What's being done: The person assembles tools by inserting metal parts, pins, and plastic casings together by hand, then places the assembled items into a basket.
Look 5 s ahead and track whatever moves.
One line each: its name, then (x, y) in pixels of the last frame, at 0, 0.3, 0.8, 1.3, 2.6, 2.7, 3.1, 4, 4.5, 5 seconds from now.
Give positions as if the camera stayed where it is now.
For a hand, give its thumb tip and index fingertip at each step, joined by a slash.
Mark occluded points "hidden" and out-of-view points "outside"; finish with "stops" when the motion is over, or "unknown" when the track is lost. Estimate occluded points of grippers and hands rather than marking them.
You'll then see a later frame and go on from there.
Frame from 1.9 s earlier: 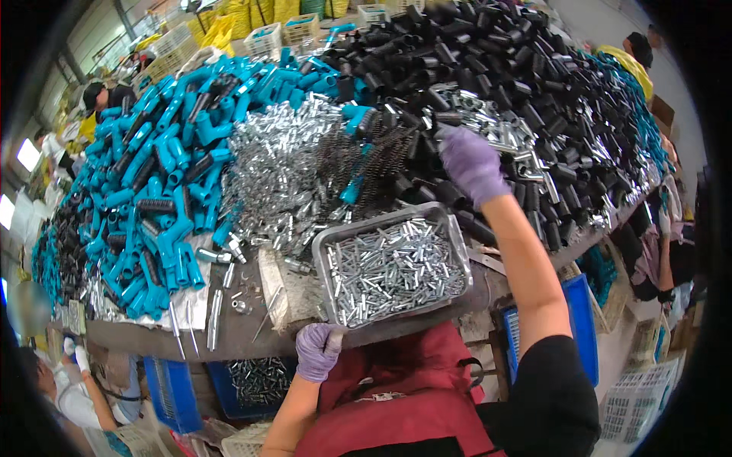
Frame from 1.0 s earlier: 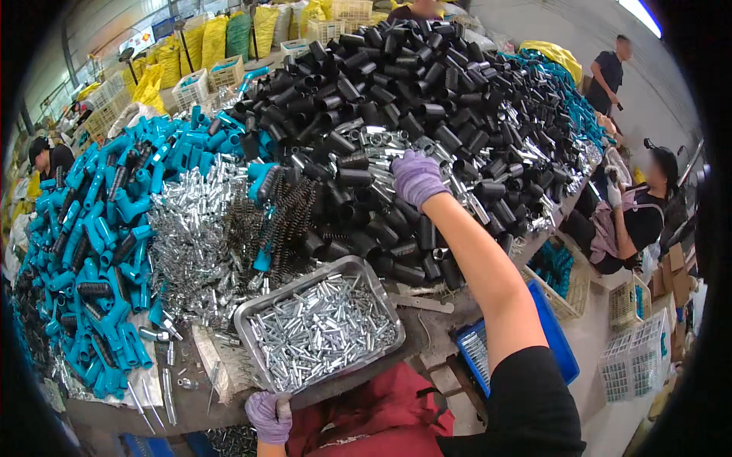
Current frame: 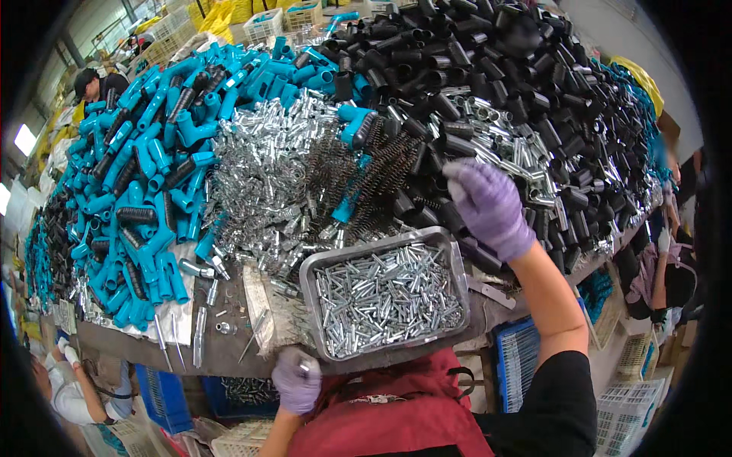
steel barrel tube: (305, 367) (314, 375) (326, 380) (299, 355) (289, 376) (291, 365) (290, 374) (335, 321) (324, 324) (347, 364)
short steel insert: (396, 117) (390, 112) (375, 151) (348, 227) (256, 356) (274, 348) (278, 361) hidden hidden hidden
small coil spring: hidden hidden hidden hidden hidden hidden (318, 205) (320, 289) hidden hidden
left hand: (309, 360)/(296, 350) (330, 370)/(314, 364) (324, 372)/(320, 369) (306, 349)/(300, 338) (293, 382)/(300, 368) (305, 384)/(309, 372) (304, 391)/(310, 382) (336, 338)/(341, 322) (328, 338)/(327, 307) (345, 366)/(357, 347)
right hand: (450, 184)/(448, 170) (402, 110)/(398, 105) (393, 99)/(395, 95) (375, 257)/(360, 239) (357, 342)/(347, 325) (337, 270)/(334, 256) (321, 211)/(330, 202) (336, 297)/(333, 293) (333, 332)/(332, 326) (356, 344)/(365, 327)

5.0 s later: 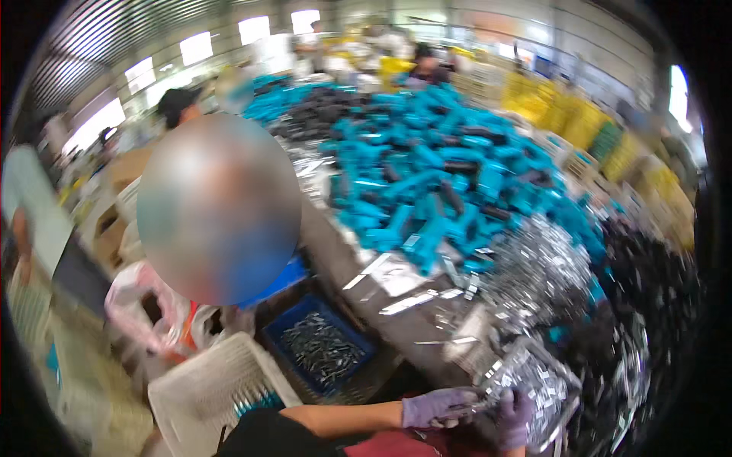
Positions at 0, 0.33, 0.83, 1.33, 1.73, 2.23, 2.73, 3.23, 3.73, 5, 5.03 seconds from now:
steel barrel tube: (467, 408) (453, 413) (452, 357) (447, 353) (456, 367) (477, 393) (459, 387) (459, 403) (468, 410) (417, 370) (411, 370)
thin steel plunger rod: hidden hidden hidden hidden outside (491, 409) (479, 404) (546, 396) (516, 398) hidden hidden
left hand: (470, 407)/(480, 404) (448, 409)/(447, 423) (465, 350)/(471, 363) (464, 352)/(466, 357) (468, 359)/(473, 358) (479, 408)/(488, 388) (453, 407)/(465, 372) (455, 400)/(457, 400) (466, 406)/(468, 407) (414, 366)/(419, 369) (408, 366)/(413, 370)
right hand: (494, 399)/(502, 396) (499, 414)/(517, 396) unknown

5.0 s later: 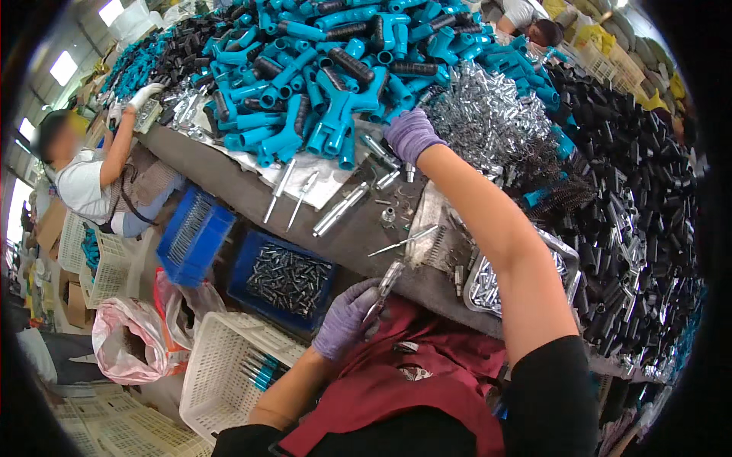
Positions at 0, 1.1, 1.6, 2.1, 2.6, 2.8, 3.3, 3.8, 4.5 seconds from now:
steel barrel tube: (385, 288) (452, 355) hidden hidden hidden hidden hidden hidden (443, 360)
teal tubular casing: (393, 118) (495, 333) (472, 340) (445, 295) (445, 321) (452, 367) (455, 342) (450, 331) (456, 312)
small steel pin: hidden hidden hidden (485, 251) (461, 312) hidden hidden hidden hidden
small steel pin: hidden hidden hidden hidden hidden hidden (547, 295) (545, 291) (463, 319)
left hand: (380, 287)/(388, 284) (464, 337)/(449, 340) (470, 357)/(473, 327) (446, 319)/(440, 296) (457, 338)/(453, 310) (448, 383)/(453, 350) (451, 354)/(451, 335) (448, 342)/(451, 330) (459, 327)/(465, 322)
right hand: (399, 135)/(399, 134) (530, 295)/(525, 304) (495, 309)/(489, 311) (490, 268)/(486, 253) (464, 337)/(465, 323) (461, 367)/(470, 355) (543, 299)/(552, 289) (548, 292)/(552, 290) (462, 326)/(465, 320)

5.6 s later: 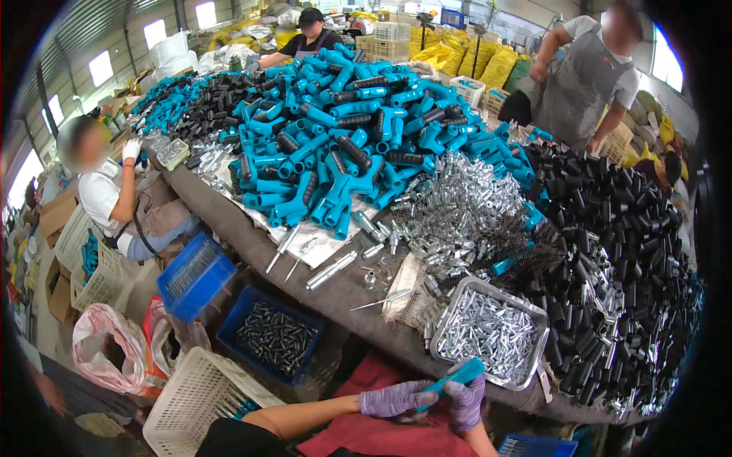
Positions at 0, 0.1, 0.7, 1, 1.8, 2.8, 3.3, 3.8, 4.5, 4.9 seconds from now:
steel barrel tube: hidden hidden hidden hidden (398, 391) (395, 405) (401, 406) (402, 407) (379, 405) hidden
teal tubular casing: (451, 384) (450, 379) (446, 359) (449, 362) (422, 343) (424, 364) (431, 370) (435, 374) (428, 383) (375, 373)
black grip sleeve: hidden hidden hidden hidden hidden hidden (557, 312) (547, 319) (469, 353) (390, 361)
small steel pin: hidden hidden (510, 354) (496, 353) (441, 347) (438, 358) hidden hidden hidden hidden
left hand: (432, 399)/(437, 389) (430, 404)/(442, 397) (427, 382)/(439, 357) (432, 377)/(441, 352) (405, 357)/(416, 360) (398, 373)/(422, 362) (409, 378)/(427, 363) (415, 382)/(430, 367) (410, 377)/(426, 383) (374, 370)/(391, 355)
right hand: (445, 386)/(455, 372) (448, 387)/(458, 371) (512, 359)/(521, 351) (522, 369)/(511, 354) (442, 347)/(454, 342) (437, 358)/(435, 357) (550, 333)/(565, 318) (565, 326)/(555, 322) (460, 359)/(462, 347) (386, 344)/(401, 346)

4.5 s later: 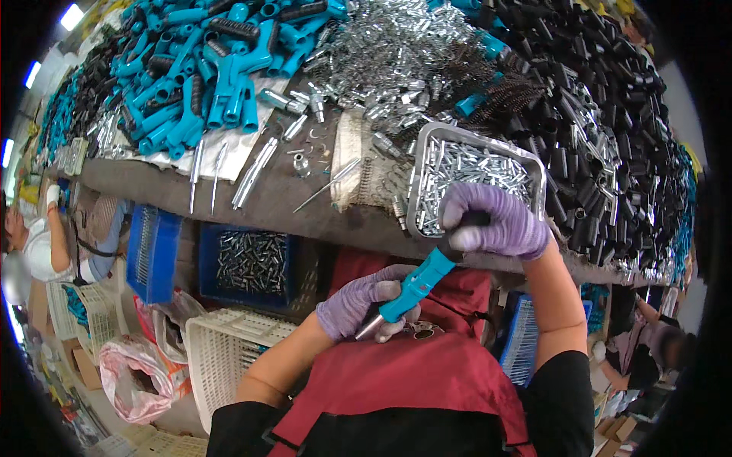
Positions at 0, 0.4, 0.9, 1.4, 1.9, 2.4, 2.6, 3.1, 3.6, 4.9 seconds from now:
teal tubular casing: (421, 283) (353, 287) (335, 236) (383, 195) (390, 197) (388, 201) (389, 201) (392, 201) (412, 199) (394, 237)
black grip sleeve: (463, 234) (365, 265) (340, 230) (390, 191) (397, 192) (394, 196) (395, 195) (397, 195) (421, 193) (396, 235)
teal pistol-grip handle: (491, 45) (491, 45) (491, 45) (491, 45) (491, 45) (490, 47) (485, 42) (568, 93) (535, 161) (483, 247)
small steel plug: hidden hidden (367, 122) (446, 155) (442, 169) (410, 183) (411, 183) (415, 182) hidden hidden
left hand: (395, 284)/(418, 276) (349, 285)/(364, 252) (328, 262)/(320, 226) (375, 224)/(369, 187) (388, 219)/(373, 182) (399, 221)/(385, 192) (398, 221)/(385, 194) (398, 222)/(384, 196) (412, 223)/(403, 187) (403, 260)/(396, 212)
right hand: (454, 246)/(451, 226) (350, 248)/(372, 240) (366, 157)/(370, 139) (465, 160)/(462, 145) (445, 180)/(440, 162) (502, 71)/(486, 49) (498, 71)/(475, 42) (570, 94)/(571, 67) (531, 194)/(524, 139) (500, 226)/(483, 185)

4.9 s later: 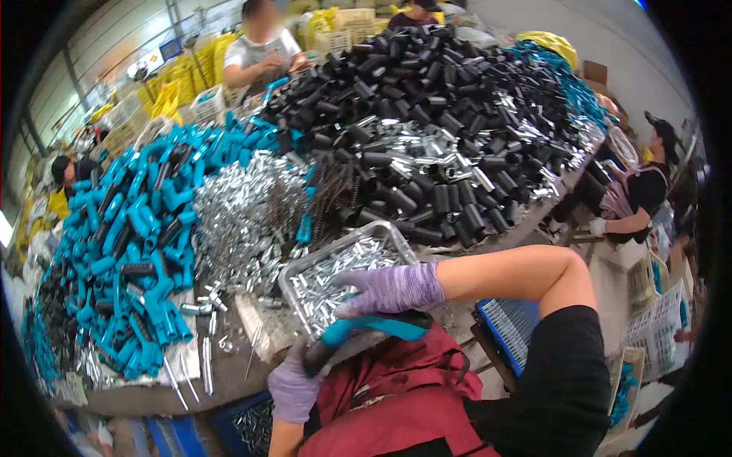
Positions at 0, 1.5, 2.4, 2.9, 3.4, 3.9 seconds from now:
steel barrel tube: hidden hidden (147, 397) (239, 375) (316, 366) (343, 363)
teal tubular casing: (316, 358) (369, 346) (186, 402) (253, 395) (314, 384) (338, 382)
black grip sleeve: (317, 355) (368, 349) (205, 405) hidden hidden hidden
teal pistol-grip handle: (372, 324) (382, 324) (247, 407) (274, 434) hidden hidden
steel nozzle fitting: hidden hidden hidden (210, 303) (297, 359) (333, 348)
left hand: (334, 368)/(306, 341) (394, 375)/(379, 345) (169, 401)/(168, 384) (266, 393)/(256, 382) (327, 377)/(316, 358) (355, 371)/(341, 356)
right hand: (339, 318)/(332, 289) (382, 322)/(344, 299) (241, 361)/(247, 355) (216, 306)/(212, 293) (317, 350)/(295, 353) (347, 350)/(329, 338)

